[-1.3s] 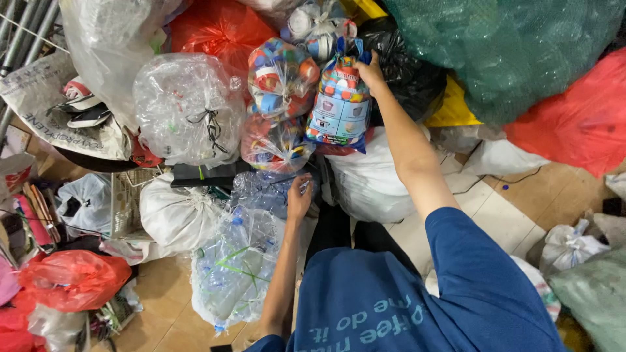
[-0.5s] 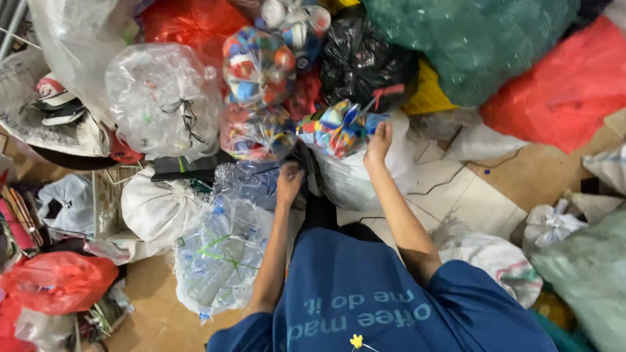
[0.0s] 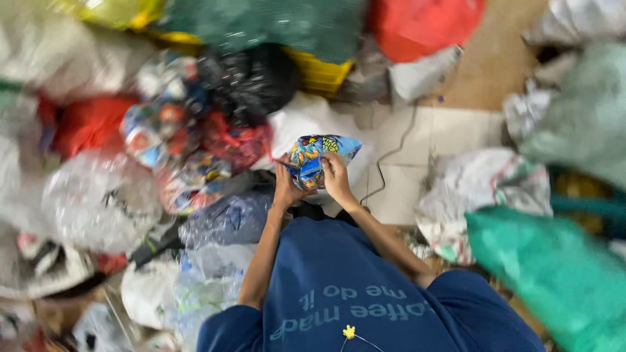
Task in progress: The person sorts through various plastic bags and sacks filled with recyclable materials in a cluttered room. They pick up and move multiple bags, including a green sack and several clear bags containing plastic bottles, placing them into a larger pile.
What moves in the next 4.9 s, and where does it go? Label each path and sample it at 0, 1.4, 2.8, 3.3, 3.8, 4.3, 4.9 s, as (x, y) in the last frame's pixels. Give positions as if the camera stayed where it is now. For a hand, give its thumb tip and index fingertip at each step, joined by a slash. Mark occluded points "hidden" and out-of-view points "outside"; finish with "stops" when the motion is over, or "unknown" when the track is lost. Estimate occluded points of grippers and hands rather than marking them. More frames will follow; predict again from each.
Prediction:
blue printed bag of bottle caps: (321, 159) (490, 156) (562, 185) (519, 178) (549, 173) (502, 182) (529, 209)
left hand: (316, 193)/(288, 155) (488, 167)/(519, 133) outside (552, 161)/(550, 161) (585, 171)/(588, 171) (566, 175)/(565, 179) (547, 182)/(554, 188)
right hand: (323, 160)/(323, 156) (531, 156)/(532, 153) (600, 208)/(596, 208) (552, 192)/(550, 192) unknown

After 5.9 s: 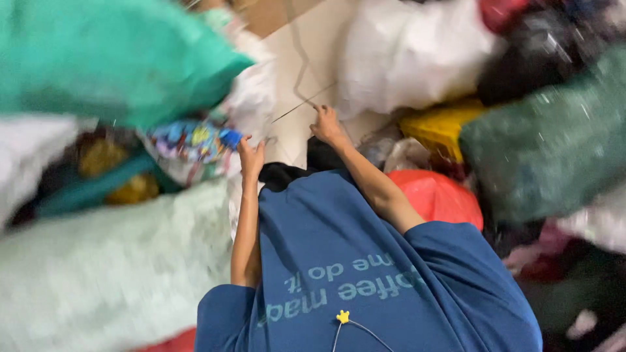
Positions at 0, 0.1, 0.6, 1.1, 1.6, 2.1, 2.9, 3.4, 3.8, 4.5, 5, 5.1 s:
left hand: (265, 141)/(249, 134) (290, 132)/(277, 121) (367, 106)/(363, 88) (380, 12)/outside outside outside outside outside outside outside outside outside
right hand: (312, 126)/(315, 103) (335, 123)/(343, 101) (391, 153)/(409, 145) (387, 66)/(406, 63) outside outside outside outside outside outside outside outside

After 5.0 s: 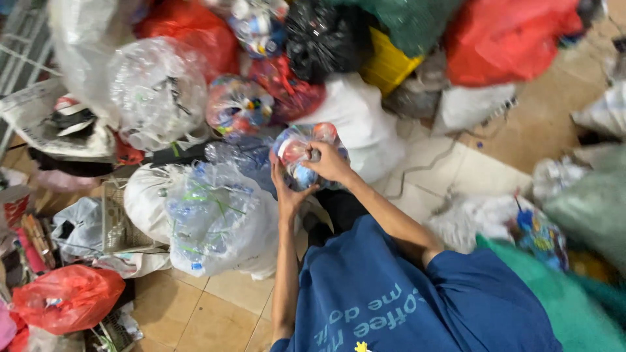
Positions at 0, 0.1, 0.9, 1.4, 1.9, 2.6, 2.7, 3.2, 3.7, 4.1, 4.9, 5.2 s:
clear bag of large red and blue lids: (308, 154) (317, 157) (509, 195) (574, 235) (578, 245) (613, 207) (614, 210) outside (610, 286) (591, 281) (585, 272) (585, 272)
left hand: (318, 187)/(274, 159) (328, 190)/(286, 157) (460, 213)/(474, 163) (520, 237)/(564, 207) (537, 229)/(586, 225) (579, 189)/(620, 182) (583, 192)/outside (608, 219)/outside (622, 232)/outside (610, 206)/(605, 209) (589, 222)/(590, 231) (544, 201)/(540, 212)
right hand: (301, 164)/(308, 156) (316, 168)/(323, 161) (479, 193)/(490, 197) (543, 224)/(549, 231) (565, 228)/(573, 234) (605, 193)/(605, 199) (613, 196)/(612, 201) outside (611, 268)/(609, 272) (602, 264)/(599, 267) (546, 214)/(538, 223) (527, 192)/(518, 196)

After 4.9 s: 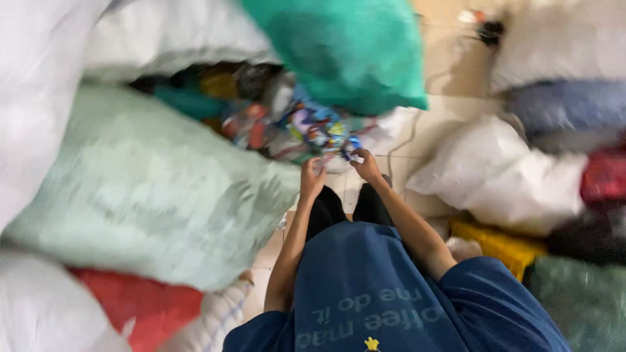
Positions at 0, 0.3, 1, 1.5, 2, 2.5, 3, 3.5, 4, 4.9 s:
clear bag of small multicolored caps: hidden hidden hidden hidden outside outside outside outside outside (564, 117)
left hand: (327, 167)/(319, 158) (392, 168)/(391, 155) (514, 202)/(518, 190) (561, 147)/(566, 136) outside outside outside outside outside (612, 65)/outside
right hand: (350, 161)/(352, 151) (413, 170)/(417, 162) (515, 222)/(520, 221) (556, 158)/(562, 159) outside outside outside outside outside outside

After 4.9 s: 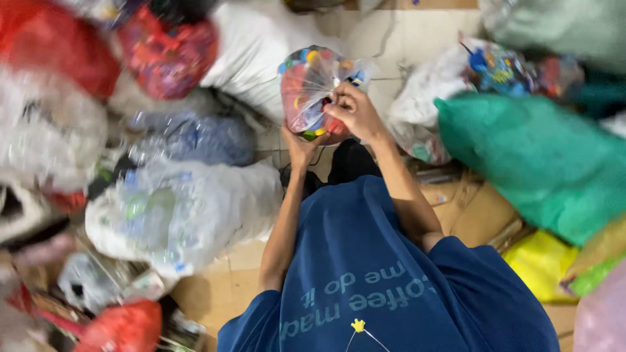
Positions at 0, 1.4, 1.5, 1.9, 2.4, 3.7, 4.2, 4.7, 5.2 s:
clear bag of small multicolored caps: (318, 93) (509, 24) (515, 22) (547, 31) (563, 60) (560, 100) stops
left hand: (328, 133)/(286, 115) (470, 39)/outside (476, 32)/outside (500, 36)/outside (518, 53)/(535, 35) (498, 74)/(510, 78) (496, 45)/(506, 51) (483, 63)/(489, 78) (388, 34)/(388, 65)
right hand: (326, 108)/(333, 103) outside/(552, 2) outside outside outside/(620, 17) (545, 80)/(541, 89) (487, 71)/(494, 76) (468, 62)/(464, 74) (383, 18)/(362, 30)

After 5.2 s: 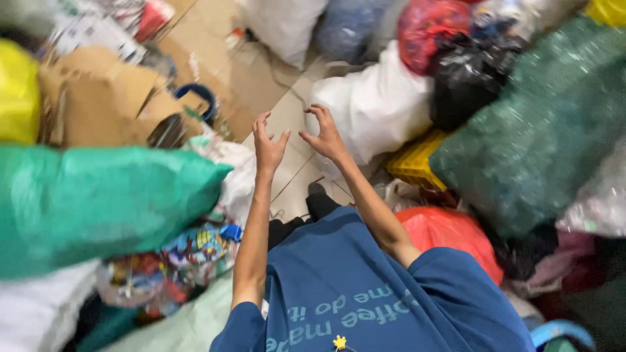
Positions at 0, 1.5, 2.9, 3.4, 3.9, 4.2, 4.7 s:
clear bag of white and blue containers: (501, 18) hidden hidden hidden hidden outside outside
left hand: (288, 132)/(268, 112) outside outside outside outside outside outside
right hand: (300, 134)/(306, 111) outside (452, 39)/(451, 46) unknown

